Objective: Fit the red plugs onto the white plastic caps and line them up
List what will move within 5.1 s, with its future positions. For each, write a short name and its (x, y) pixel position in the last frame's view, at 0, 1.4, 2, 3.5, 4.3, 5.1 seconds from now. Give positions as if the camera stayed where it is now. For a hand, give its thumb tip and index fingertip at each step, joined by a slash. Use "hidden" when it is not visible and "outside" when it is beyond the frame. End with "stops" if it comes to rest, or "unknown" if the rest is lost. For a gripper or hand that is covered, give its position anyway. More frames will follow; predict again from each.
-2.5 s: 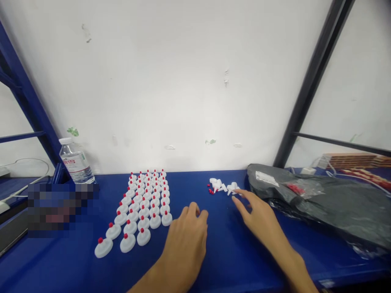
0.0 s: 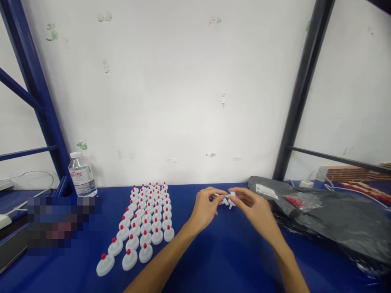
white plastic cap: (231, 195) (181, 257) (160, 249) stops
white plastic cap: hidden hidden hidden (217, 197) (228, 200) (225, 200)
small red plug: (217, 195) hidden (159, 241) stops
left hand: (225, 195)/(229, 195) (179, 249)/(187, 243) (147, 242)/(149, 229) (208, 216)/(211, 206) (207, 215)/(212, 208) (219, 193)/(220, 194)
right hand: (232, 196)/(230, 191) (238, 196)/(232, 196) (237, 198)/(233, 198) (218, 200)/(214, 197) (226, 201)/(231, 203) (223, 202)/(225, 194)

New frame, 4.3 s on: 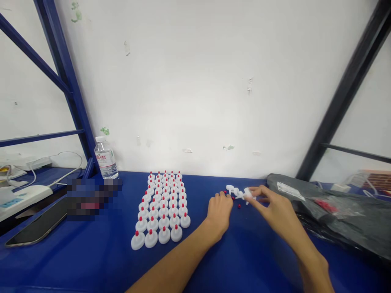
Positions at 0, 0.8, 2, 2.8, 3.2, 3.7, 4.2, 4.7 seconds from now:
white plastic cap: (247, 195) (245, 195) (245, 204) (203, 236) (193, 232) stops
white plastic cap: hidden hidden hidden hidden hidden (254, 198) (248, 200) (249, 207)
small red plug: hidden (235, 190) (243, 198) hidden hidden (189, 224) stops
left hand: (222, 208)/(227, 201) (239, 187)/(239, 188) (245, 199)/(247, 197) (199, 227)/(204, 230) (188, 221)/(191, 229) (231, 224)/(230, 225) (241, 207)/(238, 209) (241, 209)/(241, 211)
right hand: (247, 196)/(251, 198) (243, 196)/(245, 189) (246, 200)/(245, 202) (264, 186)/(258, 191) (263, 187)/(258, 193) (261, 200)/(250, 190) (257, 205)/(247, 195) (251, 208)/(246, 203)

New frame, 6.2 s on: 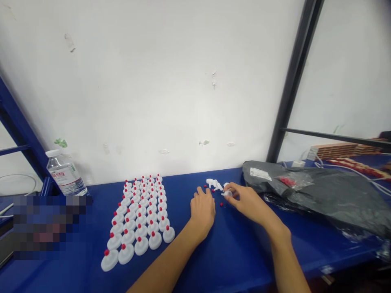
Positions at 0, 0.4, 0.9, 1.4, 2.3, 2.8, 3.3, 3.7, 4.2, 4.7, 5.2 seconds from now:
white plastic cap: (227, 194) (228, 194) (225, 186) (225, 185) (226, 185) (145, 248) outside (101, 285) (99, 283) (96, 281) (96, 281)
small red plug: hidden hidden (215, 184) (216, 182) (218, 180) (140, 238) (86, 290) (95, 278) (95, 276) stops
left hand: (210, 199)/(209, 193) (210, 200)/(215, 195) (218, 182)/(216, 181) (220, 181)/(217, 178) (223, 180)/(219, 172) (142, 248)/(139, 234) (92, 288)/(92, 291) (103, 276)/(101, 278) unknown
right hand: (228, 195)/(224, 193) (227, 195)/(223, 191) (226, 187)/(223, 182) (225, 187)/(220, 180) (229, 181)/(221, 175) (238, 179)/(231, 172) (242, 176)/(238, 174) (243, 178)/(239, 176) (235, 192)/(229, 184) (231, 196)/(222, 181) (233, 196)/(231, 192)

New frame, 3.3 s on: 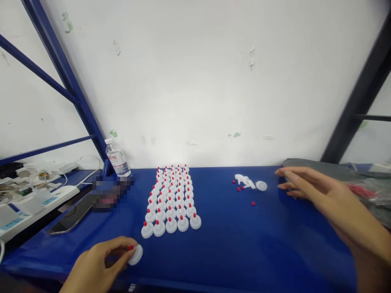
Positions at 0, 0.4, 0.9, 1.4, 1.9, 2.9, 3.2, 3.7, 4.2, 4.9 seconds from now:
white plastic cap: (136, 254) (141, 247) (140, 245) stops
white plastic cap: (261, 186) (261, 186) (261, 186) (260, 184) (268, 191) (269, 193) (266, 194) (255, 185) (210, 210) (157, 245)
small red plug: (131, 247) (136, 240) stops
small red plug: (253, 203) (253, 203) (253, 203) (253, 203) (256, 200) (262, 192) (261, 189) (234, 194) (207, 200) (157, 237)
left hand: (134, 247)/(135, 249) (142, 241)/(141, 242) unknown
right hand: (284, 174)/(278, 171) (284, 176)/(278, 173) (270, 191)/(263, 181) (264, 196)/(253, 178) (266, 195)/(264, 191) (272, 197)/(264, 186) (270, 197)/(263, 186) (264, 178)/(254, 171) (214, 204)/(205, 192) (247, 192)/(240, 194)

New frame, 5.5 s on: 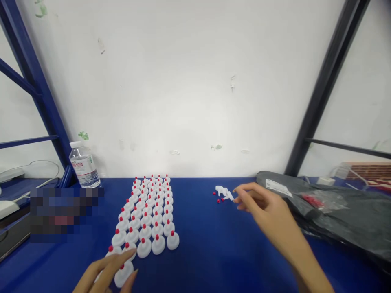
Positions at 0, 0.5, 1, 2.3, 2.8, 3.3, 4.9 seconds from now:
white plastic cap: (229, 196) (230, 196) (234, 201) (232, 186) (233, 184) (231, 186) (231, 195)
right hand: (236, 189)/(233, 193) (227, 189)/(232, 193) (231, 197)/(234, 198) (233, 182)/(229, 185) (233, 177)/(230, 184) (234, 184)/(230, 184) (230, 185)/(225, 186)

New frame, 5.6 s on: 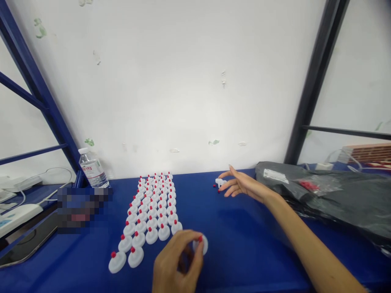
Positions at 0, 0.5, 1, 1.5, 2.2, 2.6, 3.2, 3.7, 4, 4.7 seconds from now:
white plastic cap: (201, 244) (166, 258) (164, 257) (155, 254) (155, 249) stops
small red plug: (200, 238) (164, 252) (161, 250) (158, 246) (153, 241) stops
small red plug: hidden hidden hidden (219, 191) (219, 191) (219, 188) (220, 184) (220, 180) (221, 178) (220, 176)
left hand: (202, 241)/(204, 238) (165, 254)/(166, 252) (160, 256)/(163, 248) (151, 244)/(153, 248) (195, 241)/(198, 233) (221, 197)/(222, 190) (224, 195)/(226, 193) (220, 177)/(222, 179) stops
right hand: (230, 167)/(220, 179) (227, 171)/(220, 180) (225, 172)/(219, 181) (233, 165)/(232, 173) (226, 186)/(223, 180) (231, 185)/(228, 180) (230, 184)/(228, 173) (228, 172)/(226, 174) (227, 172)/(224, 172) (228, 176)/(223, 175)

